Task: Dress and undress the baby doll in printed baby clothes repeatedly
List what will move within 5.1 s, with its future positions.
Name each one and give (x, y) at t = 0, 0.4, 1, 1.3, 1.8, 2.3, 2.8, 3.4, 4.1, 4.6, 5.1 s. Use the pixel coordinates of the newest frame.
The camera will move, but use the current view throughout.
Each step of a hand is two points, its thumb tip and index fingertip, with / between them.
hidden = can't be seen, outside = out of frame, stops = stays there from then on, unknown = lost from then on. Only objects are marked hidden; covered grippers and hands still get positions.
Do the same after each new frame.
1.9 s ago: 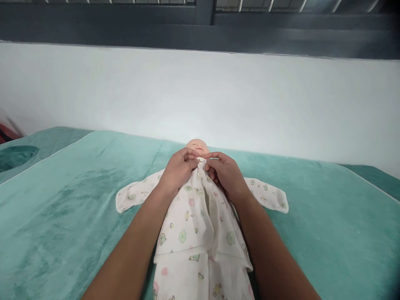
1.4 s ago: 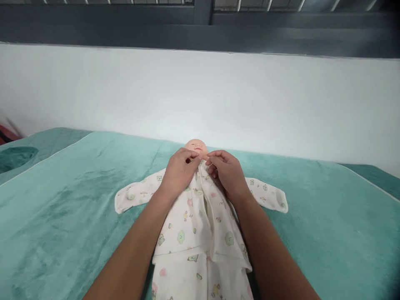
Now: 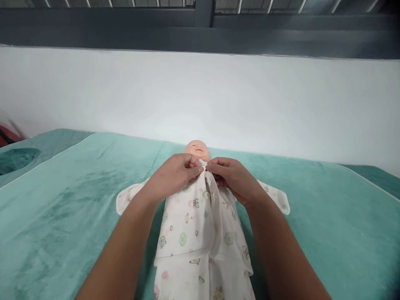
white printed baby shirt: (202, 209) (202, 209) (201, 209) (202, 209) (199, 212) (191, 214) (194, 213) (195, 214) stops
left hand: (204, 169)/(198, 177) (204, 169)/(199, 176) (206, 168)/(200, 177) (203, 171)/(200, 175) (199, 176)/(199, 167) (190, 194)/(194, 195) (200, 203)/(202, 201) (205, 194)/(204, 199) (207, 196)/(201, 197) (208, 198)/(201, 197) (204, 198)/(197, 191)
right hand: (208, 168)/(211, 174) (208, 166)/(210, 174) (205, 176)/(206, 172) (205, 175)/(207, 174) (204, 175)/(206, 178) (198, 204)/(212, 210) (207, 194)/(214, 210) (209, 186)/(211, 199) (209, 186)/(215, 208) (199, 207)/(207, 200) (201, 210)/(209, 201)

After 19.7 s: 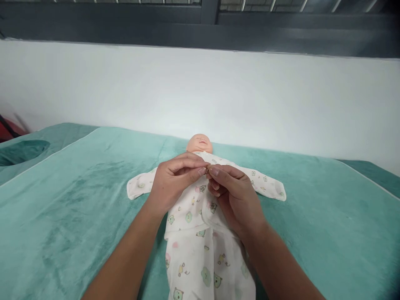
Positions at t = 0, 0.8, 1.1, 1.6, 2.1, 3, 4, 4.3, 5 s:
white printed baby shirt: (203, 193) (204, 193) (204, 192) (204, 192) (204, 192) (206, 193) (207, 187) (205, 189) (205, 206)
left hand: (205, 169)/(208, 168) (198, 167)/(199, 175) (204, 163)/(207, 165) (207, 165)/(210, 173) (209, 164)/(211, 176) (214, 172)/(209, 176) (131, 185)/(139, 169) (122, 193)/(131, 179) outside
right hand: (212, 168)/(211, 176) (209, 173)/(202, 168) (213, 165)/(208, 166) (214, 165)/(209, 167) (214, 167)/(212, 172) (213, 170)/(215, 178) (273, 179)/(269, 177) (264, 203)/(263, 192) outside

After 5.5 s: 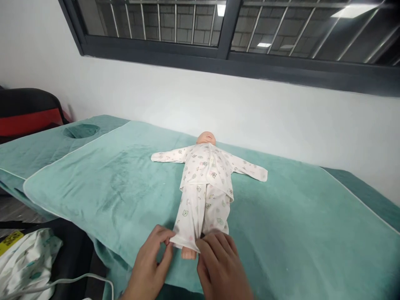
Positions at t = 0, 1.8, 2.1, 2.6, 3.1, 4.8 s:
left hand: (172, 244)/(178, 239) (205, 223)/(212, 214) (226, 170)/(224, 160) (219, 175)/(220, 162) (209, 175)/(211, 161) (149, 198)/(151, 187)
right hand: (205, 253)/(195, 251) (260, 172)/(266, 170) (233, 164)/(234, 155) (226, 158)/(223, 151) (260, 170)/(263, 168) (253, 177)/(254, 168)

